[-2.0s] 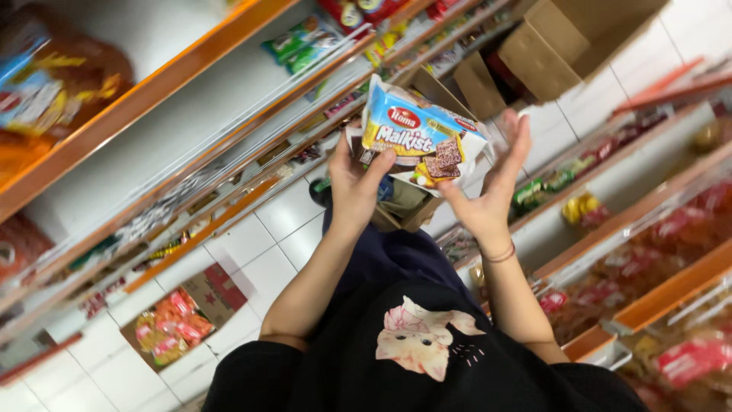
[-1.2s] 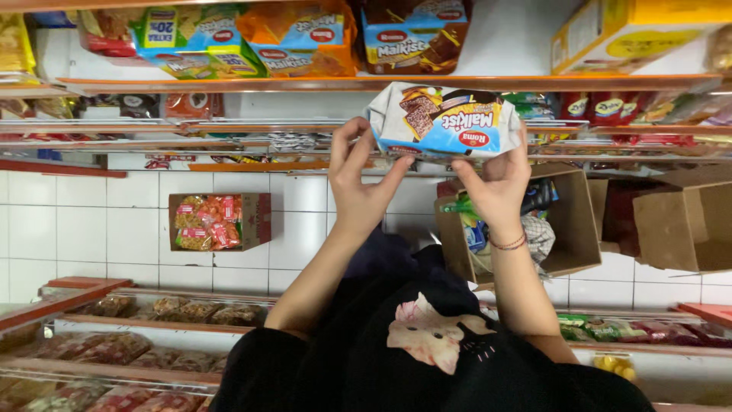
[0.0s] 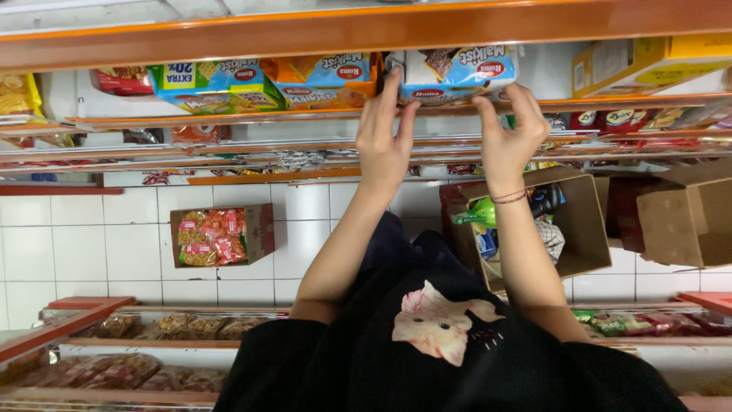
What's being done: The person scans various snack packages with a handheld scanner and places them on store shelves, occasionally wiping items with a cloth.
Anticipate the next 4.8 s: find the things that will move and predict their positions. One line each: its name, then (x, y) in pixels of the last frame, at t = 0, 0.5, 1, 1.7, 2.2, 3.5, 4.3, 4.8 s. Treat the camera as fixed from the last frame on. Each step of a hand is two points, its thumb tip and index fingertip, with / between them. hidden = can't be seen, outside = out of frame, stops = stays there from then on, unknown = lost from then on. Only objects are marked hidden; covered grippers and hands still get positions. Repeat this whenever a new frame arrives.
white and blue Malkist cracker pack: (454, 71) (450, 72) (470, 49) stops
brown Malkist chocolate cracker pack: hidden hidden hidden hidden (547, 164) (567, 165) (635, 177) (586, 147)
black handheld barcode scanner: (546, 200) (546, 200) (546, 200) (546, 200) (525, 166) hidden hidden hidden
left hand: (414, 102)/(396, 72) (411, 98)/(400, 66) (426, 115)/(411, 87) (576, 177)/(590, 162) (547, 179)/(546, 167) (557, 172)/(547, 172) (601, 186)/(589, 142) (542, 174)/(529, 128)
right hand: (478, 97)/(498, 87) (473, 97)/(489, 82) (484, 104)/(508, 85) (630, 187)/(644, 184) (609, 203)/(614, 200) (585, 207)/(596, 198) (626, 201)/(647, 182) (598, 175)/(635, 145)

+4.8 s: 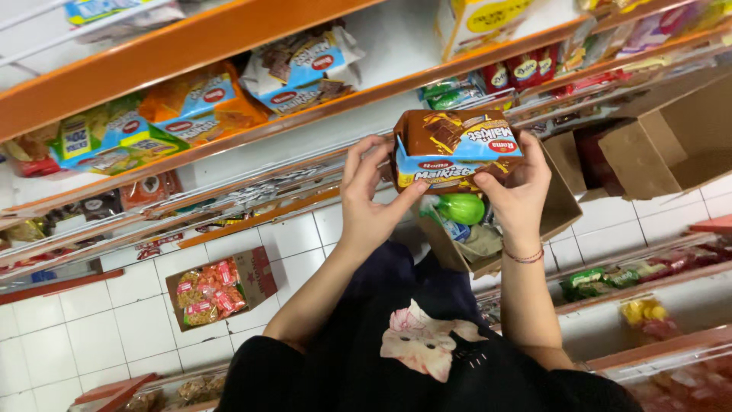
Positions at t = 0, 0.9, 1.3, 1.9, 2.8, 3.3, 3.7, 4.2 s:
brown Malkist chocolate cracker pack: (455, 149) (333, 85) (319, 90) (310, 81) (279, 49) stops
left hand: (420, 183)/(395, 145) (310, 129)/(291, 114) (292, 109)/(275, 98) (284, 108)/(272, 99) (450, 156)/(452, 150) (502, 174)/(501, 171) (452, 179)/(452, 178) (455, 186)/(454, 182)
right hand: (475, 172)/(503, 136) (383, 97)/(393, 75) (391, 77)/(397, 61) (379, 80)/(388, 73) (510, 148)/(511, 140) (558, 191)/(558, 188) (530, 185)/(529, 183) (521, 190)/(520, 187)

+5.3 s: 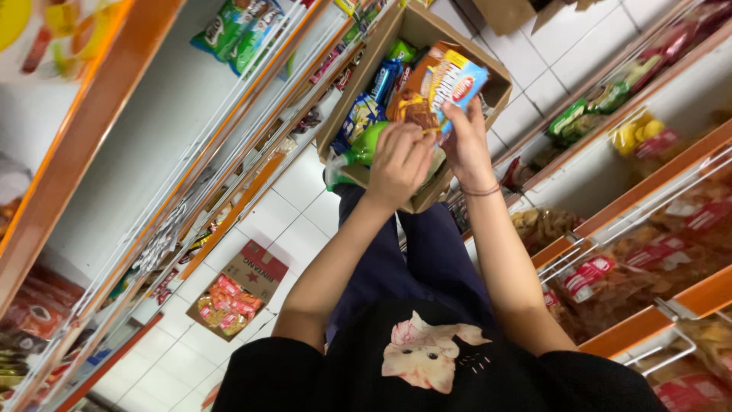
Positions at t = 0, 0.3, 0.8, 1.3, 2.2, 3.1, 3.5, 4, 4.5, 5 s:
brown and blue Malkist cracker pack: (437, 89) (440, 138) (275, 271) outside outside outside outside stops
left hand: (437, 145)/(434, 130) (404, 163)/(349, 105) (276, 261)/(239, 213) (31, 388)/outside outside outside outside (126, 276)/(86, 284) (338, 157)/(337, 144) (354, 115)/(353, 112)
right hand: (452, 103)/(451, 85) (445, 150)/(444, 106) (319, 245)/(329, 162) (94, 349)/(69, 301) outside outside outside (183, 218)/(165, 213) (425, 149)/(422, 143) (421, 140)/(418, 134)

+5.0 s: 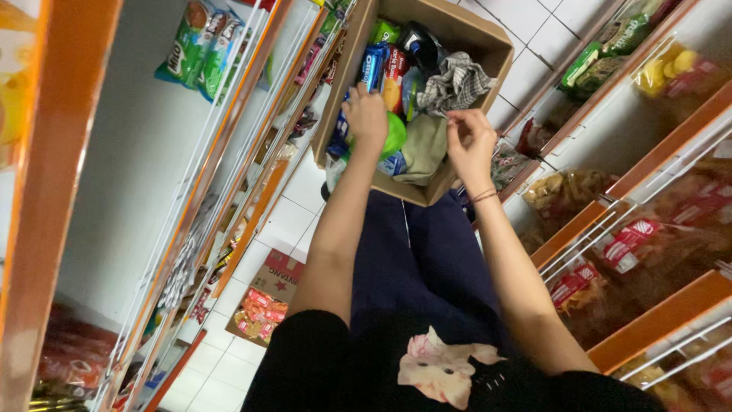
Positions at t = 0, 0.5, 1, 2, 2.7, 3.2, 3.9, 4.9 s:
small blue snack pack: (341, 128) (348, 107) (443, 119) (520, 138) (514, 255) (575, 195) (479, 282) (633, 168)
olive green cloth: (424, 148) (424, 148) (435, 140) (470, 114) (536, 198) (509, 233) (536, 206) (460, 169)
left hand: (372, 99)/(370, 96) (355, 95)/(354, 89) (436, 182)/(443, 167) (463, 173)/(463, 145) (526, 259)/(543, 213) (494, 297)/(510, 278) (486, 272)/(495, 202) (438, 176)/(459, 158)
right hand: (453, 123)/(449, 117) (446, 120)/(441, 114) (446, 98)/(417, 104) (553, 117)/(501, 104) (556, 196)/(507, 146) (624, 171)/(529, 123) (508, 204)/(504, 146) (695, 165)/(629, 115)

